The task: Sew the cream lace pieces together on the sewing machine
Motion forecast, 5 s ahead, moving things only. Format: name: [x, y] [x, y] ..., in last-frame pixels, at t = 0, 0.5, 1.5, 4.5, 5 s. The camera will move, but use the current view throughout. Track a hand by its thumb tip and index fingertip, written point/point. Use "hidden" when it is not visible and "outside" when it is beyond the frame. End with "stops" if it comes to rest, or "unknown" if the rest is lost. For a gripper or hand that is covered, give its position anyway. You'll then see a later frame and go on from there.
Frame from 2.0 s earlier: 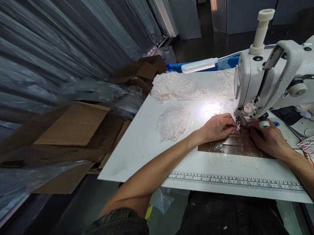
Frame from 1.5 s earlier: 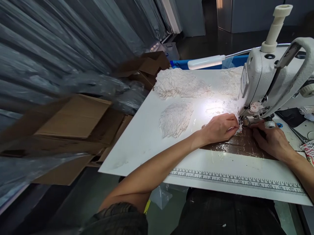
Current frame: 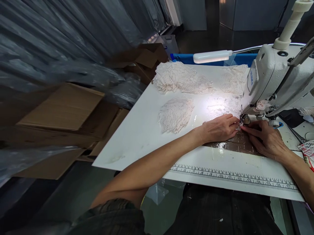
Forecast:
left hand: [237, 129]/[237, 128] [238, 129]/[235, 130] [235, 130]/[237, 125] [214, 146]/[214, 141] [212, 127]/[211, 128]

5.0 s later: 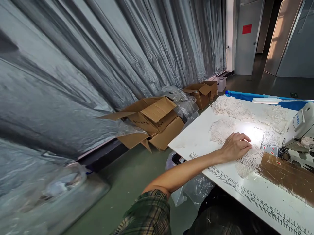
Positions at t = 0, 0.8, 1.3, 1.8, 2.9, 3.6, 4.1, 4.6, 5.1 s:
cream lace piece: [248, 160] [266, 170] [270, 175] [275, 175] [270, 164] [267, 159] [266, 161] [264, 158] [263, 159]
left hand: [251, 148]/[250, 149] [254, 152]/[256, 143] [287, 170]/[289, 169] [284, 163]/[283, 165] [274, 175]/[272, 165] [276, 168]/[277, 157] [274, 165]/[271, 167] [273, 169]/[270, 169] [274, 170]/[271, 170]

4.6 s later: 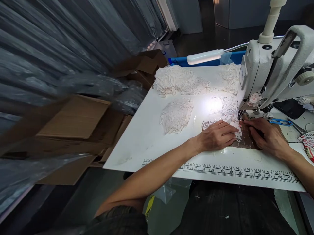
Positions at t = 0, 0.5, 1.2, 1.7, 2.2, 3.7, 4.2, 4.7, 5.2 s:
cream lace piece: [226, 130] [226, 130] [226, 130] [229, 130] [230, 131] [228, 131] [227, 127] [226, 122] [227, 122]
left hand: [235, 138]/[233, 138] [236, 138]/[234, 138] [237, 139]/[238, 137] [240, 141]/[237, 131] [236, 134]/[237, 126] [235, 132]/[238, 125] [237, 130]/[237, 122] [235, 127]/[236, 120] [235, 127]/[237, 120]
right hand: [251, 128]/[241, 122] [245, 131]/[238, 122] [254, 131]/[242, 129] [250, 138]/[238, 136] [249, 137]/[238, 135] [248, 137]/[237, 135] [247, 135]/[236, 132] [245, 133]/[235, 129] [246, 133]/[235, 129]

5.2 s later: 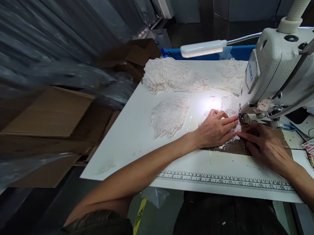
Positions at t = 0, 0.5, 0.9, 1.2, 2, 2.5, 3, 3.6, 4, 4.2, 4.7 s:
cream lace piece: [227, 125] [226, 125] [226, 124] [226, 123] [223, 119] [224, 116] [224, 115] [226, 114] [226, 115] stops
left hand: [236, 132]/[238, 123] [236, 132]/[239, 123] [236, 131]/[239, 124] [236, 131]/[239, 123] [237, 125]/[237, 122] [237, 129]/[236, 125] [236, 119]/[235, 122] [236, 125]/[236, 126] [237, 128]/[238, 129] [238, 130]/[236, 130] [239, 131]/[237, 130]
right hand: [248, 139]/[236, 134] [248, 139]/[236, 133] [248, 139]/[236, 133] [248, 139]/[236, 133] [247, 134]/[237, 126] [254, 131]/[249, 123] [247, 135]/[240, 127] [251, 135]/[241, 127] [248, 138]/[238, 131] [251, 139]/[240, 133] [278, 127]/[272, 121]

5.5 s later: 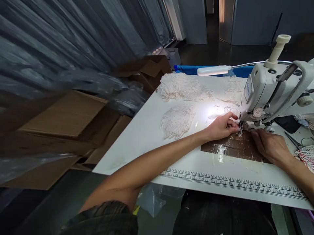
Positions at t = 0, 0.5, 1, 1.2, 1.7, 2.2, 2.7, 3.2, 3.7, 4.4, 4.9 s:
cream lace piece: [228, 117] [226, 116] [226, 116] [226, 115] [229, 124] [229, 118] [229, 121] [228, 120] [228, 120] [228, 119] [227, 118]
blue thread snips: [252, 131] [244, 129] [242, 128] [243, 129] [259, 131] [280, 134] stops
left hand: [239, 130]/[238, 122] [235, 127]/[236, 116] [232, 127]/[238, 115] [235, 127]/[239, 118] [230, 117]/[231, 115] [237, 132]/[236, 134] [237, 133]/[237, 134] [236, 132]/[235, 135] [236, 132]/[236, 135] [235, 137]/[236, 136] [234, 138]/[235, 135]
right hand: [251, 132]/[255, 140] [242, 130]/[244, 131] [239, 128]/[243, 129] [240, 127]/[242, 127] [258, 146]/[259, 146] [250, 136]/[245, 135] [250, 138]/[242, 132] [250, 138]/[240, 131] [250, 138]/[241, 131] [247, 141]/[238, 135] [245, 139]/[239, 134]

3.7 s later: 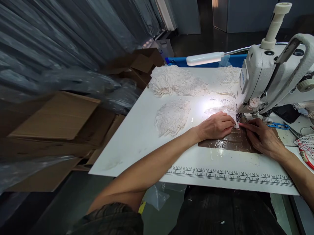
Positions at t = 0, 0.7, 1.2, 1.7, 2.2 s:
left hand: [233, 125]/[234, 128] [232, 130]/[234, 130] [231, 131]/[232, 129] [232, 130]/[234, 123] [233, 128]/[234, 121]
right hand: [247, 130]/[238, 124] [244, 134]/[235, 128] [242, 132]/[237, 127] [247, 129]/[241, 125] [255, 125]/[252, 128]

